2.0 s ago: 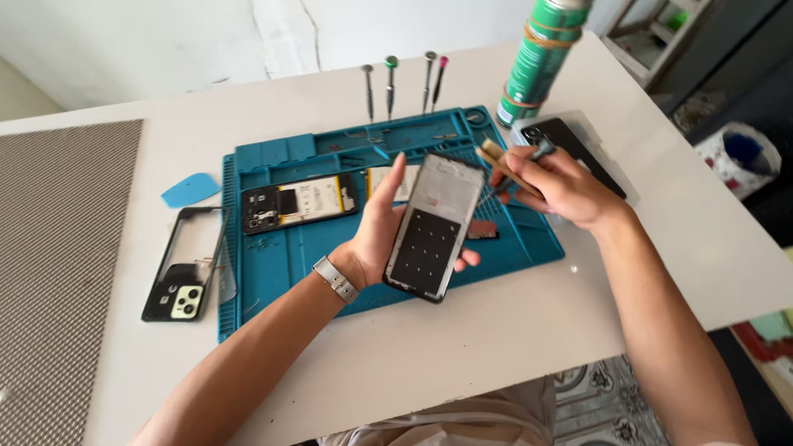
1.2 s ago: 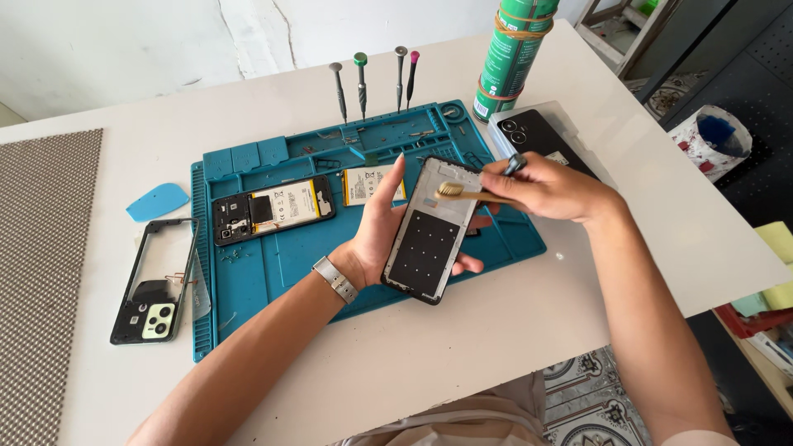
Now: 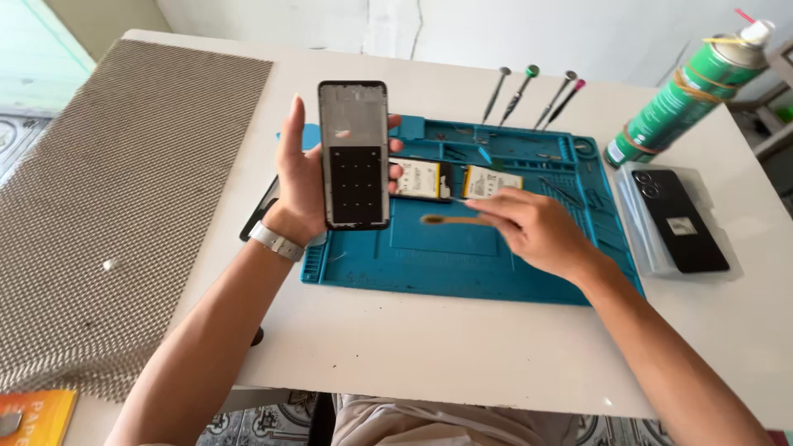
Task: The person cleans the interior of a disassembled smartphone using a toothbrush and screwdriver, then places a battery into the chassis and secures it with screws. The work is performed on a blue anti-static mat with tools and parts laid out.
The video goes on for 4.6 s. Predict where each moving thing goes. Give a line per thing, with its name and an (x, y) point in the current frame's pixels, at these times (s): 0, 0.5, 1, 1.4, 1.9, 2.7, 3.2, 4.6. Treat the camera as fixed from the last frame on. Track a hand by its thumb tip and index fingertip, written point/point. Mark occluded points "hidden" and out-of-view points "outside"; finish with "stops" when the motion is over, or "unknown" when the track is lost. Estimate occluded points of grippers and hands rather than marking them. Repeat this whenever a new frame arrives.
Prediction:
silver and black phone chassis frame: (354, 155) (307, 166) (312, 176) (315, 176) (318, 177) (323, 179) (323, 181) (314, 178)
wooden toothbrush: (471, 221) (499, 194) (516, 182) (547, 168) (533, 209) (495, 225) (507, 225) (466, 229)
thick black-handled screwdriver: (489, 208) (497, 179) (516, 171) (545, 162) (517, 162) stops
left hand: (291, 104)/(396, 117) (238, 127)/(341, 122) (250, 138)/(347, 134) (255, 135)/(348, 135) (261, 137)/(350, 137) (271, 139)/(356, 141) (271, 141)/(357, 143) (259, 140)/(348, 137)
right hand: (485, 219)/(467, 201) (507, 192)/(503, 166) (516, 183)/(506, 161) (550, 167)/(549, 156) (544, 212)/(537, 205) (505, 232)/(485, 225) (515, 228)/(494, 221) (482, 238)/(463, 227)

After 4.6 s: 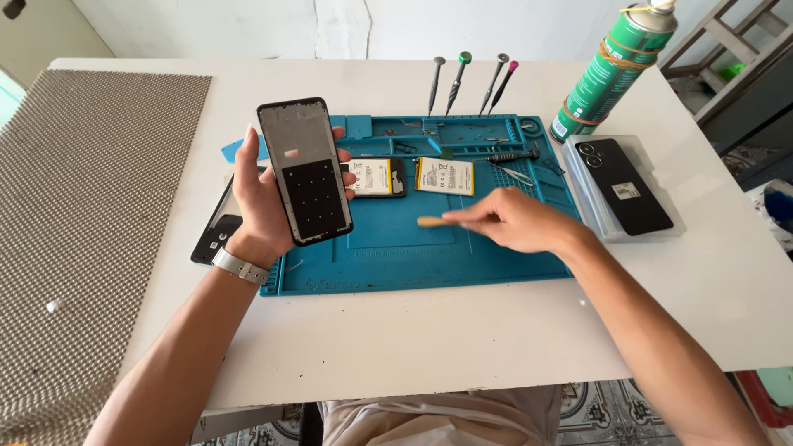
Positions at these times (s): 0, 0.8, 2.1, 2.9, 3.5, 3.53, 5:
silver and black phone chassis frame: (305, 171) (296, 165) (270, 154) (269, 152) (264, 151) (264, 149) (286, 161)
wooden toothbrush: (458, 222) (440, 204) (384, 229) (368, 225) (333, 235) (338, 231) (372, 272)
left hand: (249, 131)/(339, 129) (233, 126)/(329, 119) (195, 125)/(298, 103) (194, 127)/(297, 101) (188, 127)/(294, 100) (188, 126)/(295, 99) (214, 125)/(316, 107)
right hand: (475, 231)/(456, 220) (457, 219)/(435, 209) (401, 243)/(370, 234) (376, 241)/(354, 236) (340, 254)/(332, 259) (340, 254)/(330, 258) (386, 274)/(362, 270)

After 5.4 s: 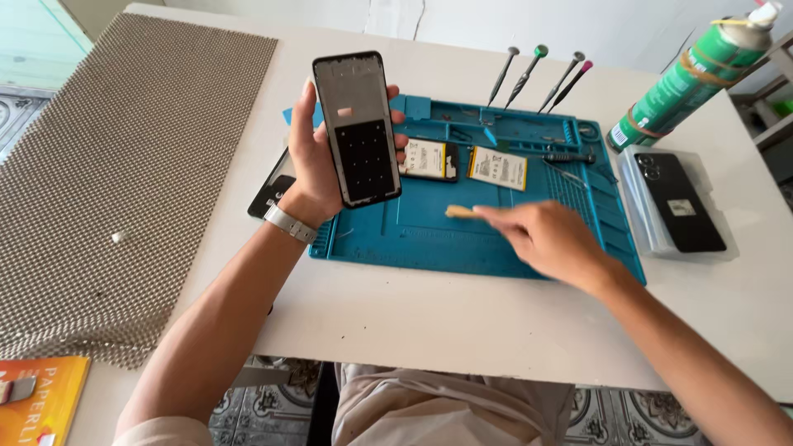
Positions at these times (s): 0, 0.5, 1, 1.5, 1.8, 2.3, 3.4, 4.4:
wooden toothbrush: (483, 216) (592, 233) (633, 278) (621, 237) (639, 281) (660, 273) (470, 258) (500, 255)
right hand: (498, 234)/(475, 218) (606, 249)/(584, 231) (652, 290)/(634, 272) (648, 259)/(608, 221) (682, 296)/(626, 265) (697, 296)/(664, 263) (491, 264)/(459, 255) (512, 266)/(492, 240)

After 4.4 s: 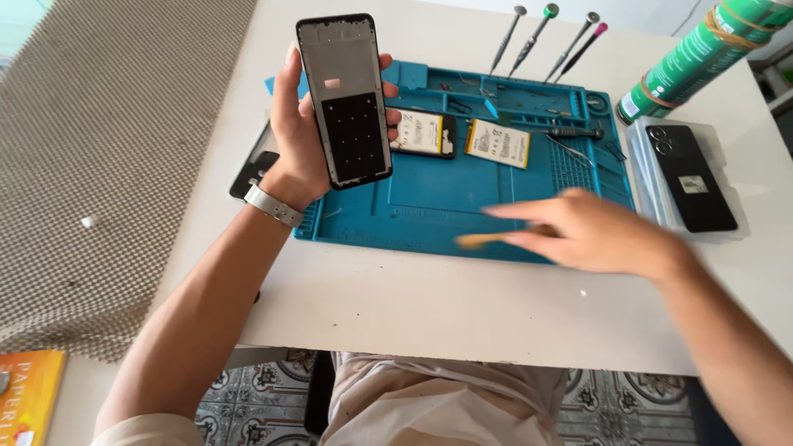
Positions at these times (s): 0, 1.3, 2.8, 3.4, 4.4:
silver and black phone chassis frame: (344, 102) (375, 138) (378, 141) (375, 141) (314, 90)
wooden toothbrush: (502, 237) (535, 243) (504, 224) (454, 209) (414, 245)
left hand: (287, 58)/(387, 55) (340, 83)/(417, 110) (349, 89)/(415, 109) (347, 88)/(408, 105) (233, 43)/(345, 34)
right hand: (514, 248)/(493, 220) (541, 252)/(552, 252) (507, 231)/(525, 231) (454, 220)/(478, 219) (416, 260)/(428, 248)

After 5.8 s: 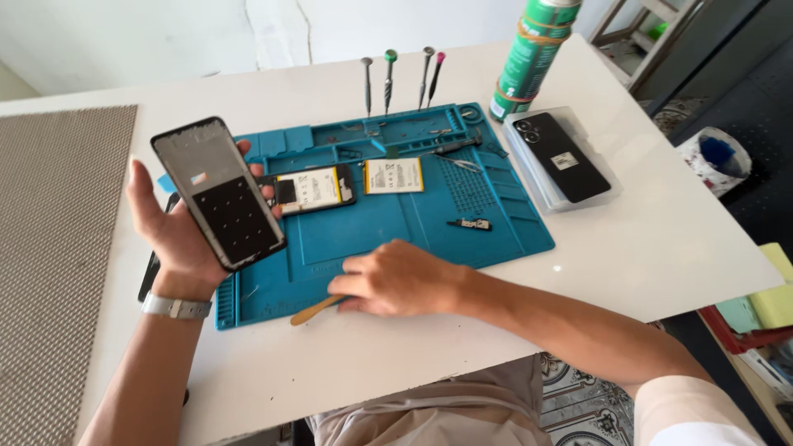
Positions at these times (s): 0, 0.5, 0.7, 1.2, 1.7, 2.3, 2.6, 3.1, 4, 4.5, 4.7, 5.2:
silver and black phone chassis frame: (219, 193) (285, 223) (291, 222) (258, 173) (270, 223) (275, 267) (269, 266) (288, 210) (269, 222) (310, 242) (322, 255) (326, 257)
wooden toothbrush: (328, 302) (443, 171) (433, 173) (460, 182) (460, 182) (460, 182) (460, 182) (460, 182) (452, 176) (402, 144) (372, 175) (358, 183)
thick black-handled screwdriver: (452, 147) (452, 147) (452, 147) (452, 147) (450, 147) (445, 133) (428, 144) (369, 212) (461, 165) (406, 161) (393, 192) (388, 187)
left hand: (126, 167)/(244, 150) (228, 166)/(316, 183) (247, 171)/(323, 180) (229, 183)/(236, 132) (212, 243)/(252, 154) (213, 280)/(292, 190) (206, 270)/(295, 183) (273, 184)/(273, 168) (205, 184)/(271, 146) (251, 178)/(328, 175) (273, 185)/(350, 188) (280, 189)/(350, 192)
right hand: (348, 315)/(338, 293) (444, 175)/(448, 164) (415, 168)/(416, 146) (461, 121)/(451, 116) (453, 151)/(454, 141) (444, 140)/(443, 128) (419, 157)/(417, 151) (365, 263)/(375, 232) (457, 189)/(467, 167) (414, 168)/(428, 167) (388, 203)/(400, 196) (386, 192)/(394, 193)

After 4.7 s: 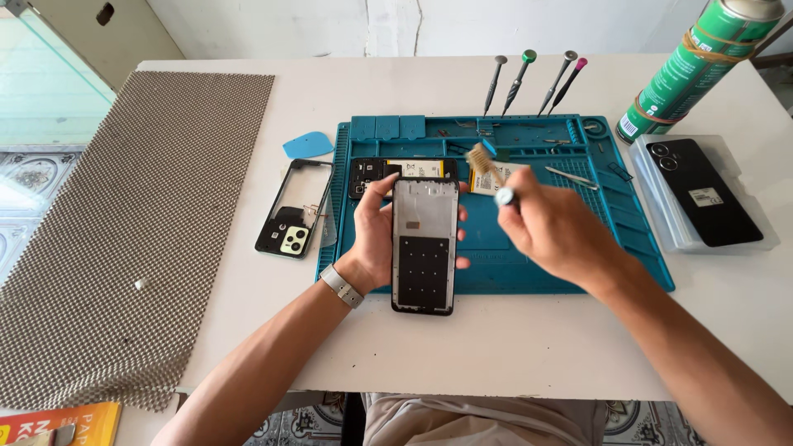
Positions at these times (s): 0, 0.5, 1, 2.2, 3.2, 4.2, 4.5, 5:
silver and black phone chassis frame: (425, 245) (426, 247) (438, 262) (418, 239) (409, 239) (412, 220) (393, 210) (395, 208)
wooden toothbrush: (494, 177) (484, 183) (456, 209) (471, 197) (462, 214) (472, 187) (454, 224) (462, 239)
thick black-handled screwdriver: (508, 197) (508, 191) (482, 251) (500, 239) (503, 258) (503, 231) (486, 245) (489, 240)
left hand: (394, 171)/(464, 186) (398, 175)/(461, 190) (418, 185)/(475, 208) (386, 166)/(452, 179) (375, 164)/(448, 170) (360, 169)/(433, 155) (350, 163)/(410, 148) (356, 160)/(418, 152)
right hand: (499, 207)/(513, 202) (503, 196)/(511, 198) (464, 222)/(482, 214) (479, 210)/(496, 199) (471, 228)/(490, 214) (479, 202)/(503, 206) (471, 237)/(485, 235) (487, 247)/(494, 239)

